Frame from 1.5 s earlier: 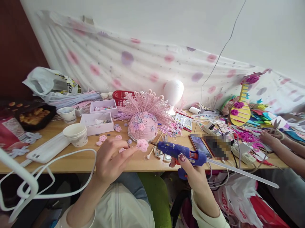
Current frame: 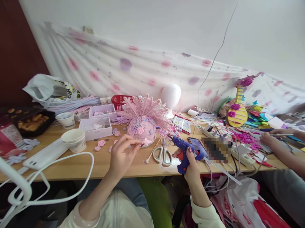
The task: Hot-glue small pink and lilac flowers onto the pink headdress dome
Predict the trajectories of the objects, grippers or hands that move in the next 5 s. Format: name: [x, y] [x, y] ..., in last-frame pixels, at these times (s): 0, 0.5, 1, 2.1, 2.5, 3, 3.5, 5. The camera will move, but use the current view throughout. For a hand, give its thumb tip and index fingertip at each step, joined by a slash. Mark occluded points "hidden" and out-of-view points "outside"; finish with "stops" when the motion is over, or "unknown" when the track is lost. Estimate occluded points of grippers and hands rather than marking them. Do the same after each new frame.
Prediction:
small pink flower: [145, 142] [149, 122] [148, 122] hidden hidden hidden hidden hidden
left hand: [137, 142]/[141, 143] [146, 124]/[146, 126] [145, 124]/[146, 120] [147, 130]/[149, 123] [146, 130]/[149, 123] [146, 129]/[149, 121] [122, 118]/[125, 119] [112, 131]/[117, 133]
right hand: [186, 147]/[177, 155] [185, 144]/[178, 150] [184, 144]/[178, 150] [184, 144]/[176, 150] [184, 144]/[176, 150] [183, 144]/[176, 151] [181, 144]/[176, 150] [180, 145]/[176, 150]

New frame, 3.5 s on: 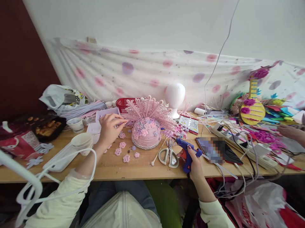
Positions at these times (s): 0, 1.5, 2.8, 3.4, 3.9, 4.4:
blue hot glue gun: [188, 151] [187, 150] [185, 164] [183, 164] [182, 164] [190, 156]
small lilac flower: hidden hidden [147, 152] [151, 155] [149, 155] [151, 147]
left hand: [125, 121]/[128, 122] [117, 134]/[122, 136] [137, 152]/[144, 153] [141, 156]/[149, 158] [140, 155]/[146, 156] [142, 148]/[146, 150]
right hand: [187, 145]/[183, 151] [186, 146]/[182, 151] [180, 164]/[175, 175] [178, 167]/[180, 180] [177, 164]/[172, 172] [191, 150]/[182, 159]

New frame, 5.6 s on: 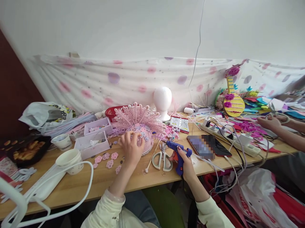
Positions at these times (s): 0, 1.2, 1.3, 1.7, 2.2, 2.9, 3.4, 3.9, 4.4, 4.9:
left hand: [140, 138]/[140, 136] [140, 146]/[141, 137] [140, 147]/[142, 138] [140, 147]/[143, 137] [142, 146]/[144, 137] [123, 149]/[128, 149] [120, 169]/[120, 169] [106, 162]/[107, 169] [101, 162]/[104, 162] [96, 161]/[103, 157]
right hand: [177, 147]/[174, 155] [176, 148]/[172, 155] [175, 148]/[172, 156] [175, 148]/[172, 156] [175, 148]/[172, 156] [174, 148]/[171, 156] [172, 149]/[172, 156] stops

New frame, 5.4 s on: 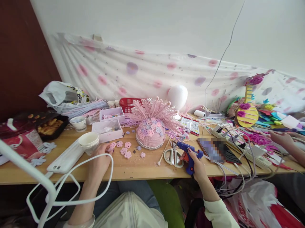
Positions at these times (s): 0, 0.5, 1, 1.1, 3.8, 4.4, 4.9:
blue hot glue gun: [190, 153] [188, 153] [188, 153] [188, 153] [203, 152] stops
left hand: [111, 149]/[111, 145] [111, 148]/[112, 143] [112, 149]/[115, 146] [120, 150]/[120, 148] [122, 155]/[127, 153] [120, 153]/[125, 149] [124, 156]/[127, 150]

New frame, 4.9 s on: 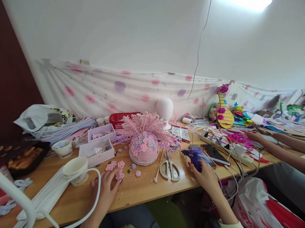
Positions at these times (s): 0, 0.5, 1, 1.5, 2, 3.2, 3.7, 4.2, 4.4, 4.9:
blue hot glue gun: [196, 157] [196, 155] [195, 155] [192, 156] [191, 157] [192, 160] [191, 161] [190, 162] [183, 169] [189, 175]
small pink flower: [120, 175] [120, 176] [120, 174] [120, 166] [119, 165] [130, 168] [129, 172] [126, 172] [132, 172] [160, 171]
left hand: [117, 178]/[120, 171] [116, 176]/[118, 175] [114, 176]/[118, 173] [120, 165]/[116, 168] [121, 167]/[121, 163] [124, 173]/[129, 174] [124, 177]/[129, 176] [123, 179]/[129, 178] [128, 178]/[133, 177] [145, 179]/[149, 181]
right hand: [190, 163]/[195, 163] [192, 158]/[194, 166] [190, 157]/[190, 158] [188, 158]/[187, 160] [187, 159]/[188, 164] [189, 159]/[188, 165] [188, 160]/[188, 166] [185, 163]/[184, 170] [181, 168]/[179, 177] [183, 179]/[177, 186]

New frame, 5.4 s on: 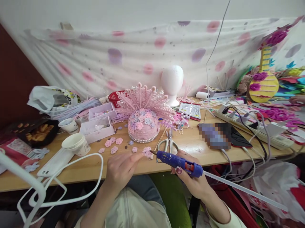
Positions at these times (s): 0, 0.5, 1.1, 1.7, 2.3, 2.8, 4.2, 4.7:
blue hot glue gun: [180, 164] [182, 164] [187, 157] [196, 144] [194, 144] stops
small pink flower: [147, 152] [149, 153] [141, 143] [142, 128] [139, 125] [141, 125] hidden hidden
left hand: [137, 154]/[143, 155] [139, 156]/[146, 156] [135, 146]/[134, 147] [143, 131]/[139, 131] [143, 127]/[142, 128] [143, 126]/[141, 128] [147, 140]/[145, 124] [145, 141]/[145, 126]
right hand: [176, 166]/[175, 173] [177, 168]/[178, 173] [181, 156]/[175, 162] [195, 139]/[187, 147] [192, 140]/[185, 149] [191, 141]/[183, 149] stops

